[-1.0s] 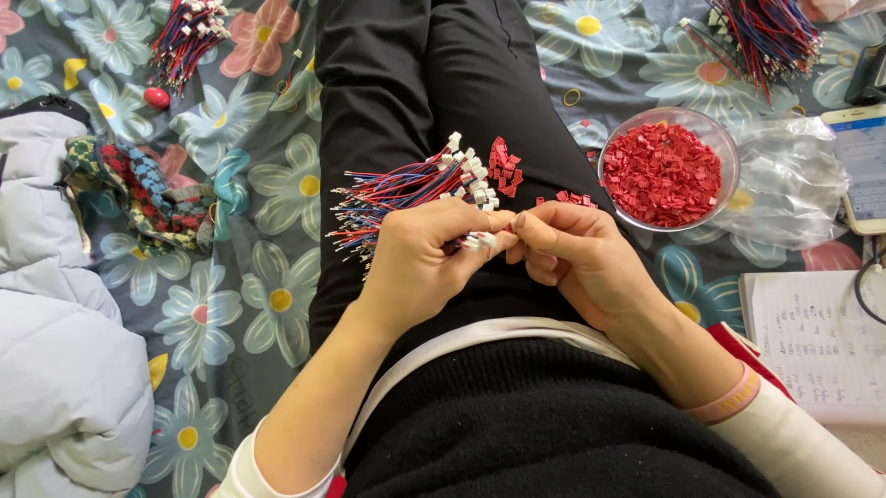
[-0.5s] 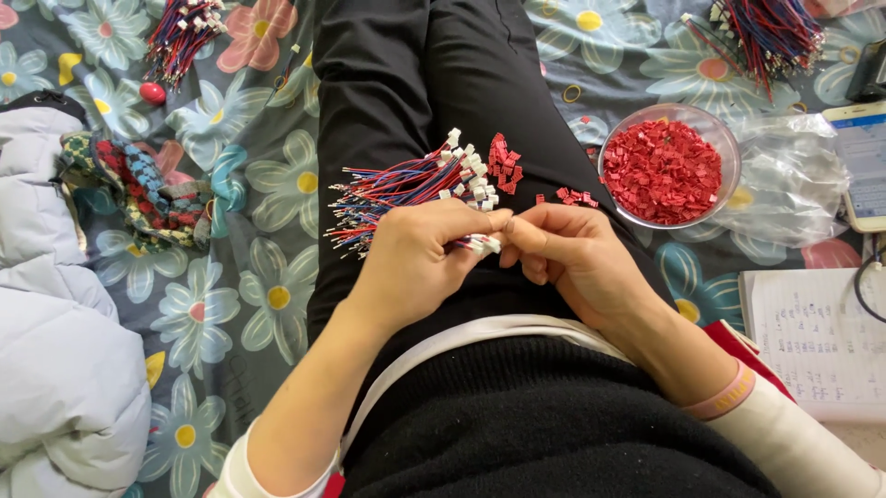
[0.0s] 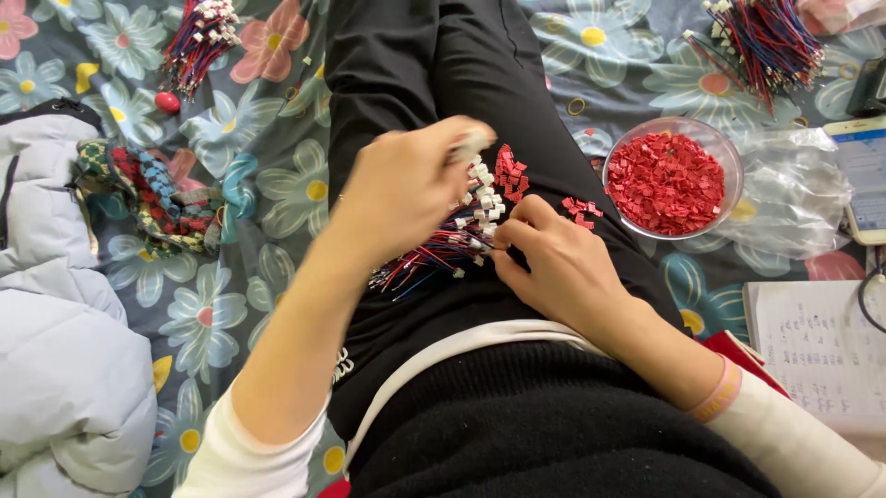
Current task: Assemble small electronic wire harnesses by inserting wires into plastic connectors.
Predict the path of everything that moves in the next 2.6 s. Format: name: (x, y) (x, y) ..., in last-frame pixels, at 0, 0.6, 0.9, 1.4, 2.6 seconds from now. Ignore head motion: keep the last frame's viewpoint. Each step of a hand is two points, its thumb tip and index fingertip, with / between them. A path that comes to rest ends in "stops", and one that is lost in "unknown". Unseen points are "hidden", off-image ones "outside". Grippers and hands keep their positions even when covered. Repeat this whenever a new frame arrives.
small bunch of wires with white connectors: (467, 147) (520, 123) (502, 218) (474, 212) (378, 161)
left hand: (467, 163)/(490, 141) (549, 157)/(526, 159) (537, 206)/(539, 202) (505, 222)/(518, 200) (411, 164)/(439, 143)
right hand: (497, 257)/(505, 247) (539, 213)/(530, 199) (550, 202)/(531, 194) (533, 219)/(515, 207) (448, 272)/(466, 272)

